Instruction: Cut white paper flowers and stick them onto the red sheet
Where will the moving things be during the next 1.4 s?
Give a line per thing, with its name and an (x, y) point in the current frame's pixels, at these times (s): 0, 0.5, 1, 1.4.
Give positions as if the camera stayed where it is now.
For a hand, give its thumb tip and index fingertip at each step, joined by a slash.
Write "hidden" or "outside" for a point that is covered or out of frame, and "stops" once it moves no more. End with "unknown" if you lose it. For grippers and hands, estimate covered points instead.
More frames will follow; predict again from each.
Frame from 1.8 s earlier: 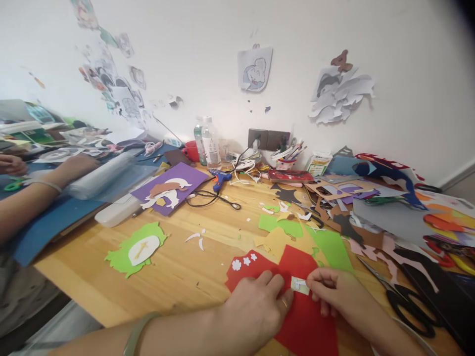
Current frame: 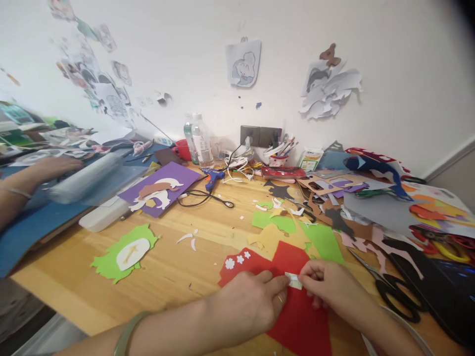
right hand: (302, 278)/(301, 287) (326, 304)/(298, 288) (327, 305)/(301, 279) (328, 303)/(299, 275)

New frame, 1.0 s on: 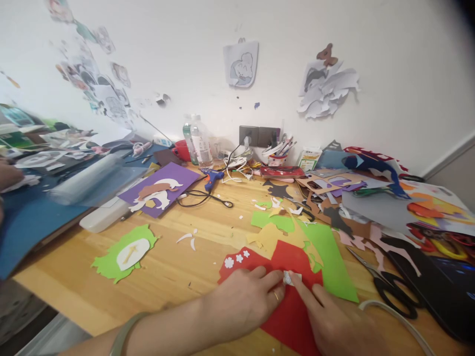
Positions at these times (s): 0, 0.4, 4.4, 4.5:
small white paper flower piece with tape: (292, 278) (292, 280) (220, 272) (223, 277)
left hand: (276, 300)/(285, 288) (276, 300)/(285, 287) (220, 278)/(214, 276) (225, 282)/(217, 280)

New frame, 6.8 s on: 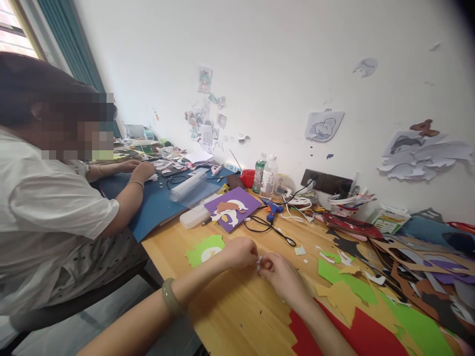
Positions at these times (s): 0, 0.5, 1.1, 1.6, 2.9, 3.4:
thin curved white paper strips: (259, 262) (260, 263) (261, 265) (262, 263) (379, 232) (383, 238)
left hand: (253, 257)/(255, 261) (254, 266)/(257, 262) (251, 265)/(257, 265) (254, 263)/(257, 264) (389, 236)/(372, 235) (391, 242)/(380, 239)
right hand: (262, 268)/(263, 266) (258, 266)/(262, 268) (262, 268)/(266, 271) (276, 260)/(277, 261) (389, 237)/(383, 227) (390, 238)/(385, 235)

